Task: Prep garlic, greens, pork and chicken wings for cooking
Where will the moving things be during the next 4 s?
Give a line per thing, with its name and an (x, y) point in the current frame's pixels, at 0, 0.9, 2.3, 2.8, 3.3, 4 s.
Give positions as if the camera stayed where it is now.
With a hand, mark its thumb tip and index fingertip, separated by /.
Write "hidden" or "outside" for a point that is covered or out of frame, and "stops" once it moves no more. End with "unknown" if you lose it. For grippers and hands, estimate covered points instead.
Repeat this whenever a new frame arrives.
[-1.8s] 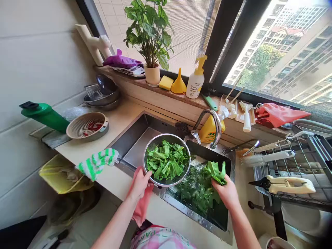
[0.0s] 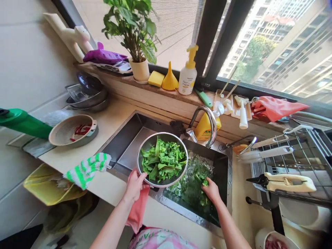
round metal colander: (163, 160) (170, 164) (163, 163) (164, 165) (166, 167) (159, 167)
bunch of leafy greens: (164, 160) (169, 162) (165, 163) (170, 167) (169, 168) (162, 167)
left hand: (148, 170)/(145, 169) (155, 175)/(152, 173) (150, 174)/(146, 170) unknown
right hand: (205, 182)/(203, 177) (181, 157)/(180, 154) (205, 178)/(204, 177) (169, 165)/(173, 157) (202, 170)/(202, 167) (191, 188)/(188, 182)

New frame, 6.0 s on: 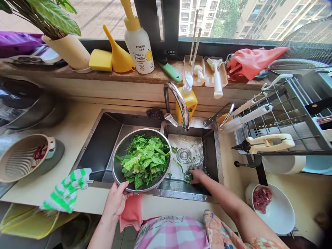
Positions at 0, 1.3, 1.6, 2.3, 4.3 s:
round metal colander: (142, 160) (145, 159) (139, 158) (134, 162) (130, 165)
bunch of leafy greens: (145, 160) (142, 158) (142, 158) (137, 160) (132, 163)
left hand: (129, 182)/(125, 180) (132, 178)/(129, 176) (126, 177)/(123, 177) (122, 182)/(118, 182) (119, 185)/(114, 184)
right hand: (193, 185)/(190, 175) (150, 166)/(147, 154) (175, 141)/(172, 137) unknown

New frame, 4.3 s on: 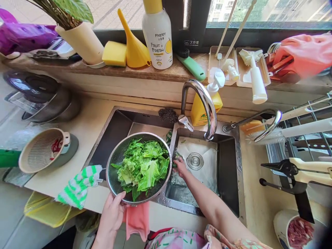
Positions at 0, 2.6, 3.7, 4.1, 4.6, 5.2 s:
round metal colander: (139, 168) hidden (133, 175) (135, 178) (151, 180) (163, 181)
bunch of leafy greens: (141, 167) hidden (136, 172) (139, 175) (154, 177) (159, 181)
metal sink drain stopper: (195, 161) hidden (194, 160) (202, 163) (213, 128) (215, 137)
right hand: (173, 159)/(175, 158) (181, 144)/(179, 145) (192, 159)/(194, 159) (201, 164)/(202, 160) (217, 128)/(218, 124) (163, 205)/(157, 183)

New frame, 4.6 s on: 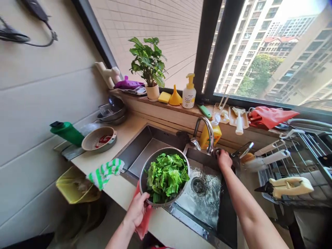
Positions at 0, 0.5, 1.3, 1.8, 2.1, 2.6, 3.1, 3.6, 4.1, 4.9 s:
round metal colander: (164, 177) (174, 179) (168, 175) (158, 165) (157, 166) (163, 170) (164, 175) (167, 173) (170, 177) (171, 178)
bunch of leafy greens: (167, 176) (171, 178) (166, 175) (158, 164) (158, 165) (162, 169) (164, 175) (167, 173) (170, 177) (171, 177)
left hand: (152, 194)/(149, 193) (160, 200)/(159, 193) (156, 192)/(154, 188) (139, 172)/(137, 172) (143, 171)/(140, 170) (149, 178)/(149, 175) (150, 180)/(148, 178) (152, 177)/(150, 174) (153, 180)/(152, 178) (155, 178)/(157, 171)
right hand: (220, 153)/(222, 151) (171, 195)/(172, 173) (186, 173)/(182, 167) (173, 172)/(176, 168) (183, 176)/(181, 179) (163, 178)/(167, 176) (178, 188)/(178, 184) (179, 190)/(186, 184) (181, 199)/(190, 191) (182, 200)/(188, 193)

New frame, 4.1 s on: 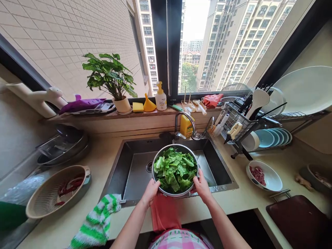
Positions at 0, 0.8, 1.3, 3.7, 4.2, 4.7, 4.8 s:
left hand: (163, 183)/(161, 182) (163, 180)/(161, 175) (162, 182)/(163, 177) unknown

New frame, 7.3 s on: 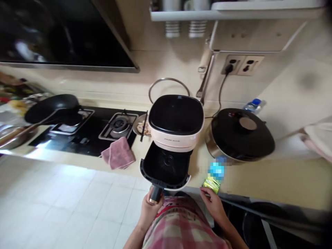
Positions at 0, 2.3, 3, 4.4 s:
air fryer basket: (166, 166) (145, 177) stops
steel bowl of chicken wings: (142, 126) (140, 125) (132, 150) (143, 155)
pair of black chopsticks: (144, 126) (160, 162) (156, 172) (137, 177)
left hand: (164, 197)/(161, 195) (119, 133)/(122, 126) (100, 166)/(103, 154) (113, 171)/(113, 155)
right hand: (202, 192)/(200, 190) (155, 166)/(160, 167) (150, 172)/(155, 174) (128, 182)/(125, 179)

